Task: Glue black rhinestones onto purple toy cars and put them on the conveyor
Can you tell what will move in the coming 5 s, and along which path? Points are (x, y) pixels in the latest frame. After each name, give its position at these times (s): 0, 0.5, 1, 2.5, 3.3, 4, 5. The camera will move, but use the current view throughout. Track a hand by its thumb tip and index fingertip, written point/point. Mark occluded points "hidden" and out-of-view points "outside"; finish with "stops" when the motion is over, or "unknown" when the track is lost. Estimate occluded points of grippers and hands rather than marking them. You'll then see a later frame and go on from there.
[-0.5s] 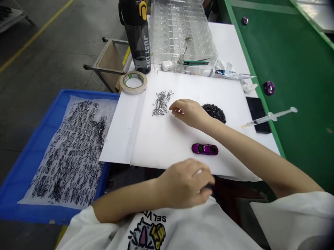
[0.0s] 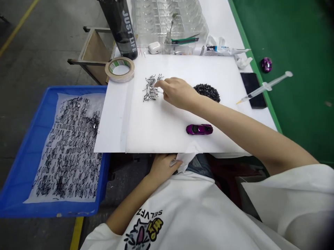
white wiping cloth: (185, 158) (187, 163) (192, 159) (188, 155) stops
small black-edged clear window piece: (156, 85) (200, 165) (201, 165) (203, 117) hidden hidden hidden
left hand: (181, 163)/(178, 160) (197, 164)/(196, 173) (200, 167)/(197, 167) (195, 120)/(200, 120) (197, 122)/(203, 125) (192, 128)/(195, 120) unknown
right hand: (169, 91)/(158, 89) (205, 166)/(202, 166) (209, 164)/(207, 164) (217, 114)/(212, 111) (218, 115)/(210, 115) (206, 128)/(202, 120) unknown

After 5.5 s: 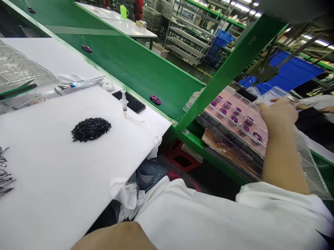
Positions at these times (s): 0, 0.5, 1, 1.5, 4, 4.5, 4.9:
purple toy car: (156, 100) (141, 122) (115, 163) (119, 161) (118, 154) stops
glue syringe: (124, 103) (124, 103) (124, 103) (123, 108) hidden (102, 146) (121, 105)
right hand: (259, 109)/(264, 103) (155, 101)/(155, 97) (100, 157)/(106, 155) (116, 101)/(120, 111) unknown

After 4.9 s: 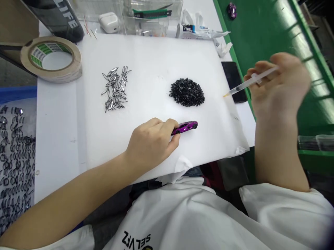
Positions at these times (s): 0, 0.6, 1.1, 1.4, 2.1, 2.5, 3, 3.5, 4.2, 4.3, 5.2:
purple toy car: (184, 128) (185, 129) (185, 129) (185, 129) (184, 127) (185, 127) (186, 127) (183, 128) (184, 137) stops
white wiping cloth: (177, 171) (177, 171) (177, 171) (177, 171) (177, 171) (177, 171) (177, 171) (177, 171) (182, 173) (176, 174) (178, 178)
small black-edged clear window piece: hidden hidden hidden hidden hidden hidden hidden hidden (127, 70) (126, 71) (194, 194)
tiny black rhinestone: hidden (198, 106) (200, 112) (198, 112) (182, 131) (180, 132) (180, 132) hidden hidden hidden hidden
left hand: (174, 133)/(174, 128) (174, 133)/(176, 129) (174, 134)/(175, 128) (174, 133)/(175, 128) (176, 132)/(174, 128) (175, 131)/(174, 128) (175, 132)/(173, 128) (175, 133)/(173, 128) (189, 214)/(191, 201) (177, 210)/(175, 210) (186, 189)/(184, 191)
right hand: (277, 58)/(251, 57) (204, 104)/(202, 106) (206, 112)/(203, 113) (202, 111)/(200, 112) (185, 131)/(184, 131) (184, 133)/(182, 132) (185, 133)/(182, 133) (189, 131)/(185, 132) (133, 70)/(129, 70) (133, 71)/(130, 72) (200, 190)/(200, 196)

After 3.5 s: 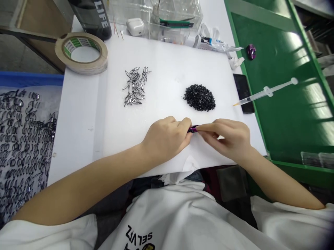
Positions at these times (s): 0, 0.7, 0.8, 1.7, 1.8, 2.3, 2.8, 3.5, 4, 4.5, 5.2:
purple toy car: (195, 129) (194, 137) (194, 137) (194, 137) (194, 137) (194, 137) (194, 137) (194, 133) (195, 132) (195, 131) (192, 135)
white wiping cloth: (185, 170) (188, 172) (180, 173) (178, 174) (179, 175) (180, 166) (173, 169) stops
small black-edged clear window piece: hidden (148, 70) (147, 70) (200, 193) (201, 190) (216, 172) (233, 152) (202, 128) (204, 128) (202, 129) hidden
left hand: (188, 132)/(185, 128) (197, 209)/(199, 198) (182, 207)/(179, 207) (192, 188)/(188, 191) (204, 197)/(195, 189) (200, 187)/(197, 182) (187, 176)/(183, 174) (194, 133)/(197, 126) (196, 129)/(201, 130) (188, 131)/(195, 133) (186, 138)/(191, 124)
right hand: (202, 132)/(199, 132) (154, 70)/(150, 70) (153, 71)/(150, 72) (206, 190)/(207, 195) (207, 190)/(205, 194) (204, 187)/(203, 188) (241, 154)/(242, 155) (211, 127)/(208, 128) (211, 128)/(209, 126) (224, 124)/(216, 118) (212, 134)/(209, 127)

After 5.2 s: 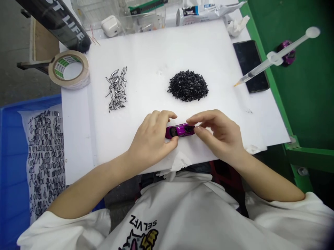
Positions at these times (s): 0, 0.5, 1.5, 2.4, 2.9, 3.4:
purple toy car: (180, 131) (181, 130) (178, 128) hidden outside hidden
purple toy car: (286, 53) (286, 53) (286, 53) (286, 53) outside outside
left hand: (173, 136)/(175, 120) (170, 136)/(175, 122) (171, 136)/(173, 122) (325, 109)/(308, 105) (323, 93)/(324, 80) (271, 121)/(299, 113)
right hand: (194, 129)/(190, 122) (185, 135)/(179, 122) (192, 135)/(182, 122) unknown

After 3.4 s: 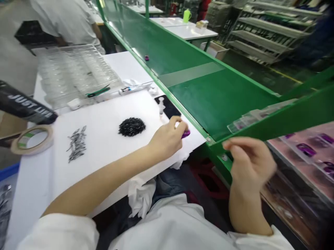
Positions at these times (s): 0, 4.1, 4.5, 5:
purple toy car: (184, 133) (143, 149) stops
left hand: (175, 136)/(184, 129) (121, 157)/(123, 152) stops

